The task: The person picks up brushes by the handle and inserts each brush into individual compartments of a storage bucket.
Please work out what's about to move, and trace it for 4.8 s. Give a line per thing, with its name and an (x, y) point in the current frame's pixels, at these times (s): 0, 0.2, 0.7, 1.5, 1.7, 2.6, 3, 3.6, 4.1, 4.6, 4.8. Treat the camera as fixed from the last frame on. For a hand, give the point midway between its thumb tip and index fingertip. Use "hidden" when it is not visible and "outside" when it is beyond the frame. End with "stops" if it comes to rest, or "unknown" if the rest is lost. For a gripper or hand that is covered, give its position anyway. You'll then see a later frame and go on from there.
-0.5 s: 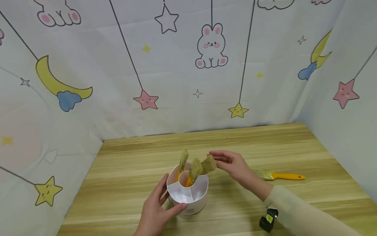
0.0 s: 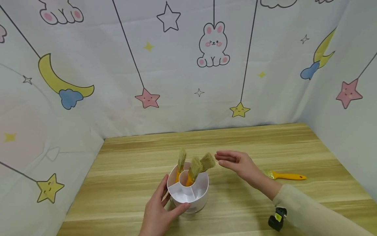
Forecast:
paintbrush with orange handle: (277, 176) (277, 176) (277, 176) (277, 176) (277, 176) (277, 176) (277, 176) (273, 174) (272, 174) (264, 170) (254, 170)
paintbrush with orange handle: (204, 166) (204, 166) (204, 166) (200, 159) (198, 156) (186, 155) stops
paintbrush with orange handle: (192, 176) (192, 176) (192, 176) (190, 175) (189, 174) (182, 174) stops
paintbrush with orange handle: (180, 170) (180, 170) (180, 170) (176, 173) (175, 174) stops
left hand: (176, 185) (174, 186) (169, 180) (174, 184) stops
right hand: (214, 156) (216, 157) (220, 159) (228, 162) (231, 162) (254, 162) (263, 166) (268, 172) (270, 172) (263, 170) (253, 170)

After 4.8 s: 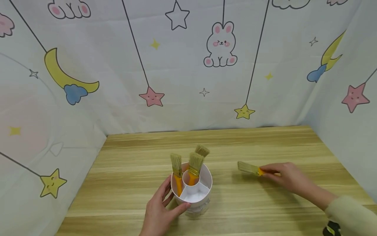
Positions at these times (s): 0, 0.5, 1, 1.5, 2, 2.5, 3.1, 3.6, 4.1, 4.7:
paintbrush with orange handle: (260, 172) (235, 176) (216, 169) (204, 158) (201, 150) (203, 158) (203, 167) (199, 169) (200, 170) hidden
right hand: (257, 172) (232, 175) (214, 168) (202, 157) (198, 151) (200, 156) (200, 164) (198, 167) (198, 169) unknown

